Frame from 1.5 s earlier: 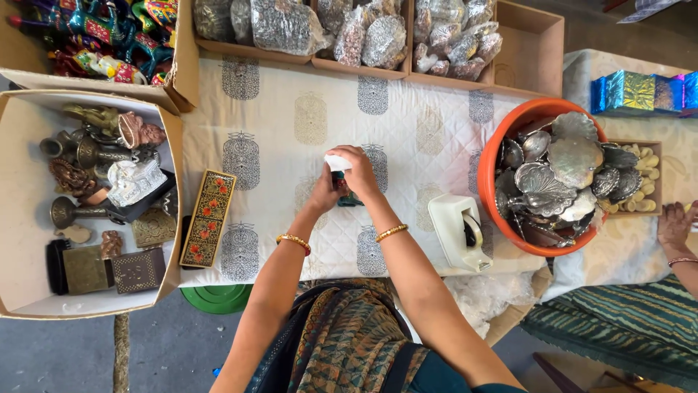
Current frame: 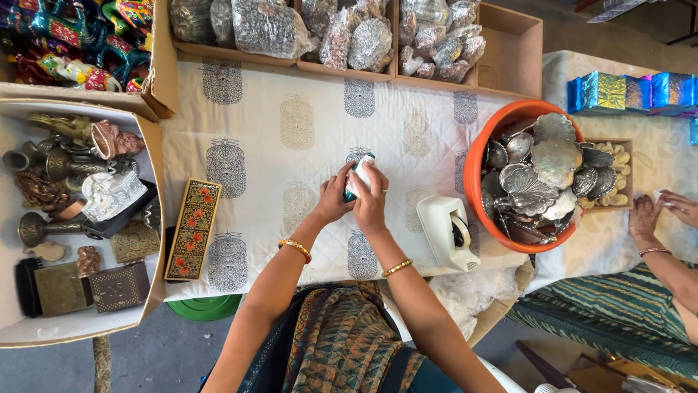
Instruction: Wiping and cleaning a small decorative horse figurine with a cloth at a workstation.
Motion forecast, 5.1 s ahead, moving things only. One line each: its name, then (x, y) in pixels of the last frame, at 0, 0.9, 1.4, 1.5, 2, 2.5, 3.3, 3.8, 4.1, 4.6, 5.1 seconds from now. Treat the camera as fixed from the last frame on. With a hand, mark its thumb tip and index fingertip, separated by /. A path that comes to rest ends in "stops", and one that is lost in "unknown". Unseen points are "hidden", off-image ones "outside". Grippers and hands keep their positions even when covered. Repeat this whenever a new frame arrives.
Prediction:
teal painted horse figurine: (354, 180) (357, 173) (356, 179) (358, 173) (359, 174) (335, 179) (323, 175) (334, 181) stops
small white cloth: (361, 172) (352, 193) (355, 175) (350, 186) (357, 198) (348, 172) (331, 172) (352, 178) (364, 185) (373, 191) (360, 184)
left hand: (361, 205)/(353, 163) (358, 203)/(360, 172) (358, 206)/(350, 162) (356, 201)/(356, 165) (349, 184)/(358, 149) (346, 190)/(333, 166) (333, 188)/(328, 173) (342, 191)/(328, 172) stops
right hand: (361, 190)/(351, 171) (351, 208)/(344, 191) (358, 184)/(354, 172) (352, 196)/(347, 184) (354, 205)/(353, 195) (358, 182)/(349, 163) (334, 176)/(328, 152) (348, 181)/(348, 165) (358, 184)/(359, 170) (378, 204)/(376, 177) (359, 198)/(365, 178)

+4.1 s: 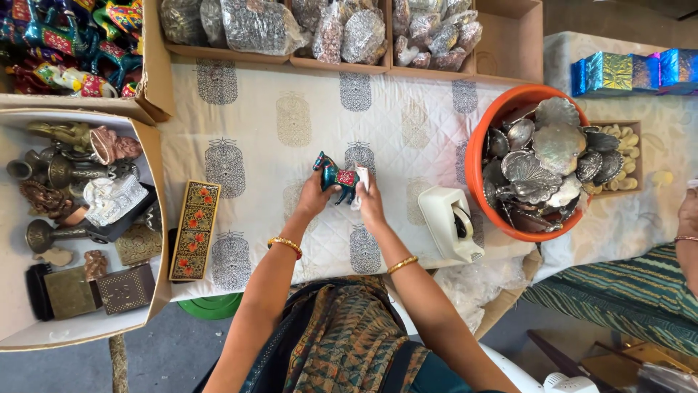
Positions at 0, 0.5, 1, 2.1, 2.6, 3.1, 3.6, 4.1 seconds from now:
teal painted horse figurine: (338, 178) (339, 177) (336, 177) (334, 174) (319, 178) (335, 171) (330, 175) (328, 176)
small white cloth: (362, 181) (372, 187) (358, 181) (335, 181) (312, 160) (322, 180) (333, 145) (340, 169)
left hand: (340, 187)/(326, 170) (339, 185)/(326, 171) (339, 186)/(326, 172) (328, 189)/(319, 164) (328, 180)/(321, 166) (332, 188)/(325, 172) stops
right hand: (356, 181)/(357, 166) (376, 199)/(374, 173) (357, 194)/(362, 175) (346, 203)/(333, 186) (327, 174)/(313, 159) (333, 197)/(322, 188) (345, 153)/(340, 127) (341, 180)/(341, 157)

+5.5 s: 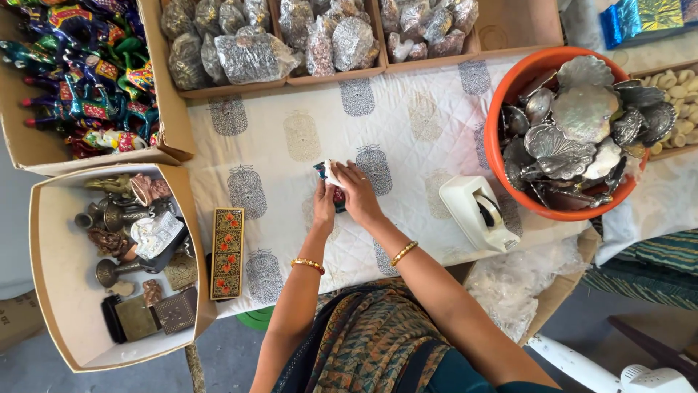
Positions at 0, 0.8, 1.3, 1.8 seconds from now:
right hand: (342, 185)/(333, 164) (346, 185)/(337, 172) (359, 192)/(346, 172) (365, 182)/(349, 177)

